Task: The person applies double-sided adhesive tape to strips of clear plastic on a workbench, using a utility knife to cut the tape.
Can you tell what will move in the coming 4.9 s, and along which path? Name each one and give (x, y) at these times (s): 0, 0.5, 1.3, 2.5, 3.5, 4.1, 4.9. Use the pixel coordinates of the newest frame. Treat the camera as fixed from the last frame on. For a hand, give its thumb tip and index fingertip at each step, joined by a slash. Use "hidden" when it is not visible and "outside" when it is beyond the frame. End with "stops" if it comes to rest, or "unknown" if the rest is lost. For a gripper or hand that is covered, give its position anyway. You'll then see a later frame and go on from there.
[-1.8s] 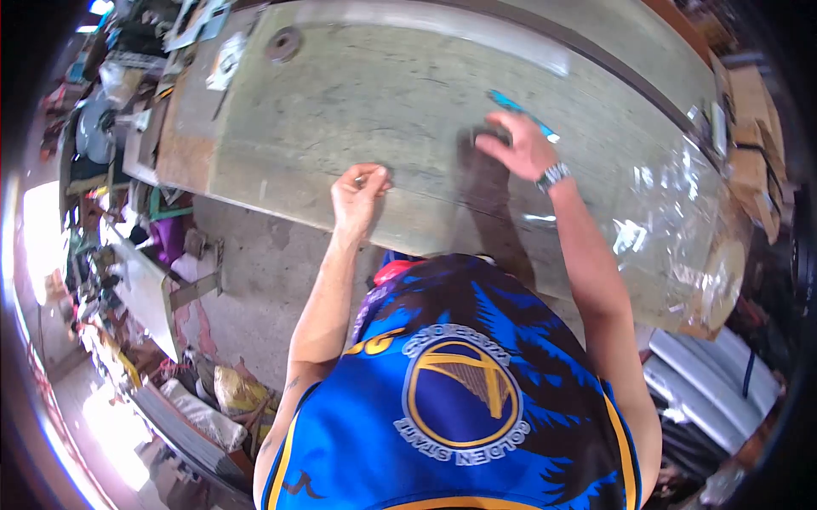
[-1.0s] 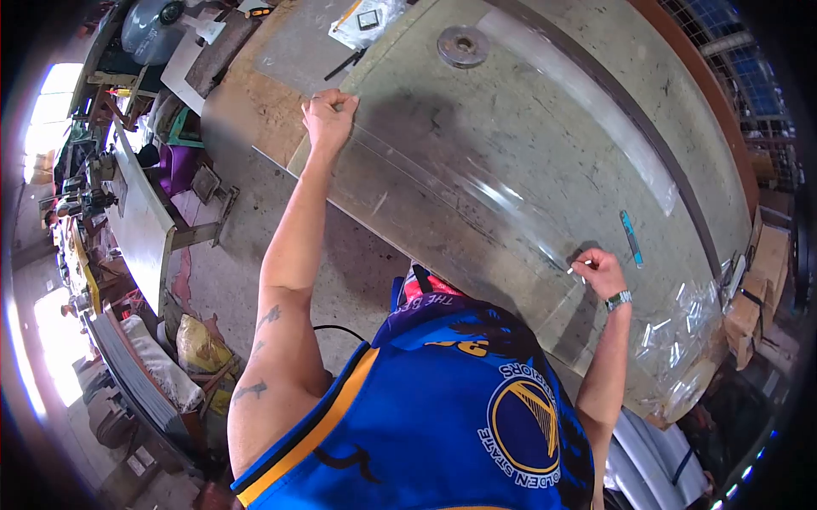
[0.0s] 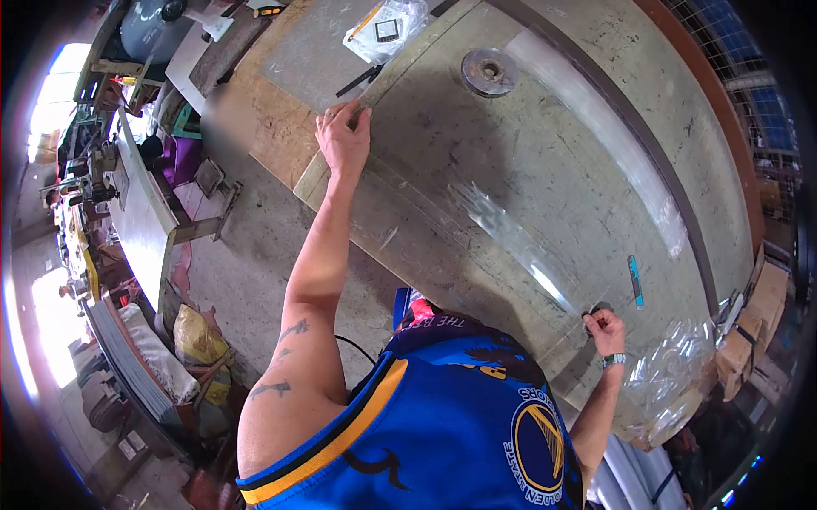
blue utility knife: (636, 282) (636, 282) (636, 282) (636, 282) (652, 327) (589, 349) (588, 337)
clear plastic strip: (472, 219) (464, 226) (481, 222) (484, 200) stops
left hand: (366, 112)/(355, 102) (371, 112)/(353, 104) (371, 109)/(357, 103) (584, 309)/(600, 318) (582, 309)/(599, 313) (582, 305)/(599, 312) (583, 303)/(600, 310)
right hand: (587, 318)/(593, 323) (589, 319)/(598, 327) (591, 322)/(602, 325) (595, 325)/(608, 319) (662, 318)/(651, 313) (600, 343)/(600, 332) (602, 329)/(601, 322)

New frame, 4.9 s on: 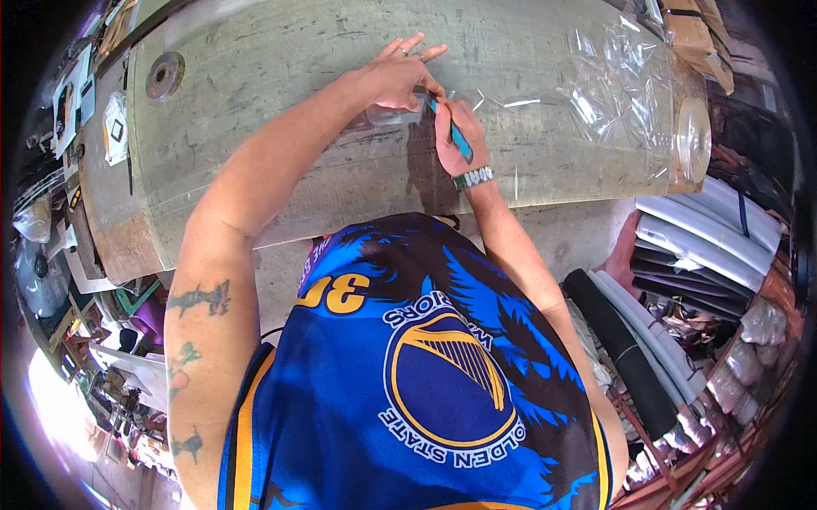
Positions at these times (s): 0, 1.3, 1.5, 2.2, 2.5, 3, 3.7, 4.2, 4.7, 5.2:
blue utility knife: (451, 127) (493, 90) (507, 103) stops
clear plastic strip: (271, 134) (281, 147) (277, 161) (319, 87) outside outside outside outside outside outside
left hand: (410, 106)/(441, 93) (396, 142)/(390, 107) (393, 140)/(388, 120) (248, 103)/(247, 95) (172, 36)/(170, 40) (174, 20)/(161, 27) (175, 21)/(164, 31) (175, 20)/(164, 27) (258, 12)/outside (247, 16)/outside
right hand: (441, 107)/(439, 102) (499, 103)/(509, 86) (460, 117)/(466, 92) (466, 15)/(469, 12) outside outside outside outside outside outside

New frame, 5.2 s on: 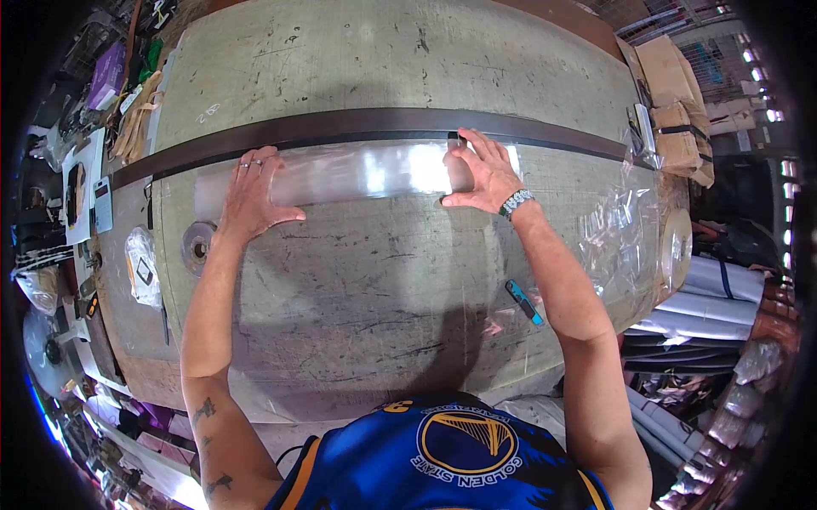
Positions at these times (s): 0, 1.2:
right hand: (450, 205)/(454, 144) (433, 204)/(429, 141)

